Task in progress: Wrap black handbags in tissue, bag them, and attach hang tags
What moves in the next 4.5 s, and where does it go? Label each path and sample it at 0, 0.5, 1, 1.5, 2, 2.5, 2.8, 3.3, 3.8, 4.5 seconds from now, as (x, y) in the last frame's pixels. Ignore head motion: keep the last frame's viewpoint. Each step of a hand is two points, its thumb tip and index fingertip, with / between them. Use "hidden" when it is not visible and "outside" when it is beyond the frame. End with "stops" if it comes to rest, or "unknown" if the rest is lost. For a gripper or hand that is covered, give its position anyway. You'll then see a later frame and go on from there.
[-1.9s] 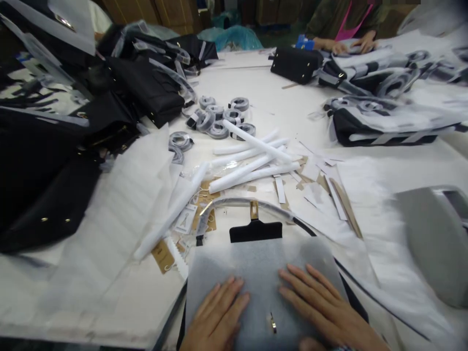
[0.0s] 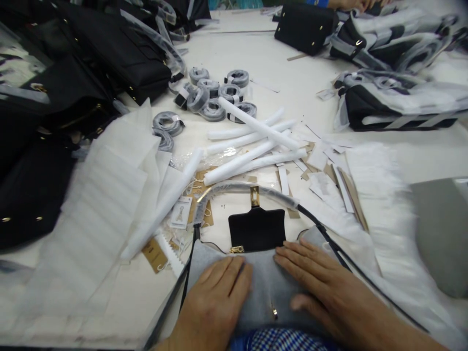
black handbag with gold clasp: (265, 281) (265, 286) (270, 287) (268, 303) (270, 300) (269, 301) (269, 299) (266, 288) (268, 295) (263, 297)
translucent white wrapping sheet: (267, 292) (272, 312) (285, 327) (276, 342) (277, 345) outside outside (285, 342) (279, 344) (267, 331)
left hand: (252, 293)/(253, 268) outside/(273, 305) outside/(272, 312) outside/(271, 314) outside/(262, 310) outside outside/(281, 346) outside/(279, 343) outside/(281, 348) outside
right hand: (291, 302)/(275, 262) (289, 325)/(274, 272) (272, 242)/(266, 218) (290, 342)/(268, 341) outside/(269, 315) (277, 348)/(268, 311) (283, 342)/(266, 316) (272, 315)/(271, 318) (300, 350)/(285, 315) outside/(294, 328)

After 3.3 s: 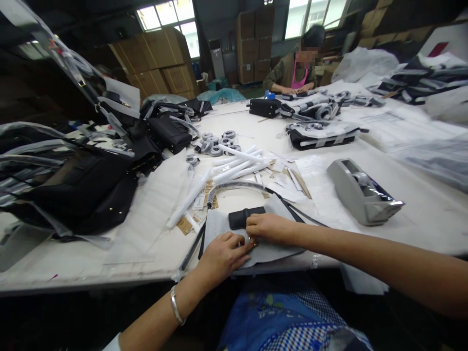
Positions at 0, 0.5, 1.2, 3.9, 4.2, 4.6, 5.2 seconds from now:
translucent white wrapping sheet: (257, 242) (254, 244) (247, 236) (248, 229) (214, 223) stops
rectangular white foam pad: hidden hidden hidden (457, 309) (245, 228) (253, 230) (251, 232)
left hand: (249, 257)/(255, 245) (248, 255)/(255, 246) (250, 262)/(261, 249) (244, 252)/(256, 240) (242, 253)/(254, 239) (242, 254)/(253, 243) (244, 260)/(251, 255)
right hand: (252, 237)/(252, 240) (266, 246)/(256, 229) (268, 243)/(259, 231) outside/(407, 196) (258, 246)/(240, 240) (261, 242)/(239, 236) (250, 250)/(239, 237)

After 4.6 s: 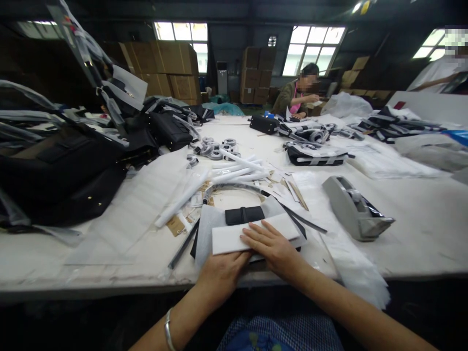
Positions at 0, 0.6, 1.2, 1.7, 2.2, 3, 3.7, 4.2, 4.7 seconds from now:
rectangular white foam pad: (254, 234) (253, 236) (255, 236) (255, 237) (252, 230) (252, 237) (251, 236) (247, 238) (244, 236)
white foam tube: (241, 161) (241, 161) (241, 161) (237, 151) (275, 297) hidden hidden hidden hidden
left hand: (240, 261)/(253, 248) (245, 266)/(253, 260) (256, 260)/(258, 236) (257, 259)/(257, 235) (249, 249)/(256, 232) (247, 253)/(261, 236) (264, 252)/(271, 235) (261, 251)/(272, 234) (252, 248)/(267, 229)
right hand: (262, 248)/(240, 239) (251, 256)/(239, 240) (255, 177)/(249, 175) (248, 158)/(249, 152) (325, 259)/(308, 244) (292, 253)/(279, 240) (322, 252)/(314, 239) (302, 247)/(297, 245) (305, 231)/(296, 231)

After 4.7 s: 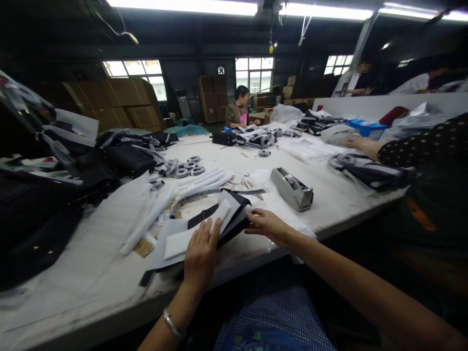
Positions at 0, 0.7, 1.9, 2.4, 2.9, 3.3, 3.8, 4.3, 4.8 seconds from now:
black handbag with gold clasp: (205, 234) (205, 227) (203, 228) (213, 230) (213, 229) (214, 229) (212, 230) (213, 232) (212, 227)
translucent white wrapping sheet: (175, 229) (174, 226) (174, 221) (181, 222) (183, 221) stops
rectangular white foam pad: (203, 232) (196, 228) (193, 225) (211, 229) (213, 230) (214, 230) (211, 232) (214, 231) (208, 225)
narrow translucent wrapping strip: hidden (292, 237) (230, 263) (219, 279) (224, 277) (228, 276) (234, 273) (240, 275) (239, 252)
left hand: (214, 241)/(219, 220) (205, 235)/(207, 211) (206, 233)/(207, 209) (220, 238)/(230, 226) (224, 240)/(233, 228) (225, 240)/(234, 227) (221, 241)/(229, 228) (225, 242)/(230, 225) (218, 239)/(224, 214)
right hand: (248, 213)/(245, 216) (258, 202)/(258, 201) (225, 231)/(222, 226) (229, 189)/(226, 188) (218, 196)/(221, 198) (210, 186)/(213, 190) (226, 224)/(216, 226) (234, 244)/(226, 241) (250, 260)/(247, 242)

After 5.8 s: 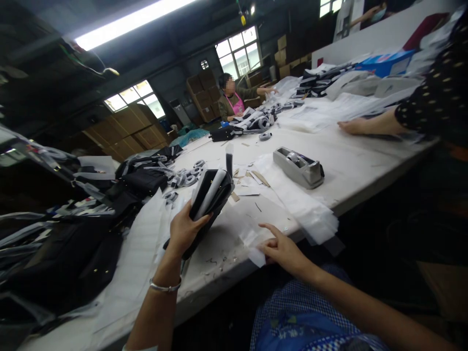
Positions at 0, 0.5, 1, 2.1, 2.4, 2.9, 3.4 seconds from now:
black handbag with gold clasp: (205, 207) (218, 226) (221, 228) (222, 228) (222, 229) (219, 230) (217, 230)
narrow translucent wrapping strip: (254, 246) (254, 268) (245, 267) (251, 280) (243, 276) (234, 227) (228, 223)
left hand: (209, 212)/(199, 201) (229, 236)/(229, 214) (234, 240)/(238, 225) (236, 241)/(238, 225) (236, 241)/(240, 225) (235, 242)/(239, 232) (230, 241)/(235, 232)
right hand: (260, 245)/(258, 226) (260, 265)/(255, 255) (259, 241)/(245, 232) (263, 271)/(248, 273) (255, 266)/(242, 267) (240, 224)/(234, 223) (243, 218)/(237, 223)

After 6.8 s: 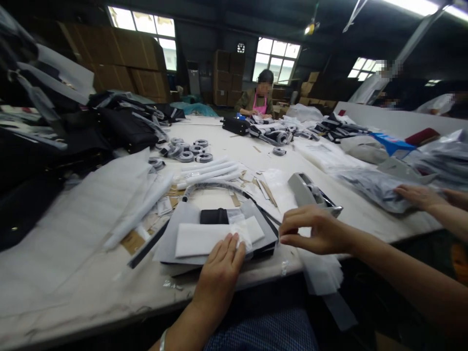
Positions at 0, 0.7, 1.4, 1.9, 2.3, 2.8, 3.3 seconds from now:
narrow translucent wrapping strip: (241, 236) (238, 232) (238, 233) (240, 234) (238, 228) (238, 232) (236, 227)
piece of clear tape: (282, 250) (235, 226) (234, 223) (234, 214) hidden hidden hidden
left hand: (232, 258)/(243, 243) (238, 255)/(242, 242) (238, 256)/(242, 242) (235, 257)/(242, 243) (233, 261)/(243, 244) (184, 260)/(200, 243) (189, 265)/(197, 240)
right hand: (283, 239)/(282, 240) (232, 223)/(239, 209) (233, 227)/(229, 214) (225, 204)/(233, 210) (251, 256)/(237, 239) (255, 265)/(237, 255) (231, 292)/(227, 271)

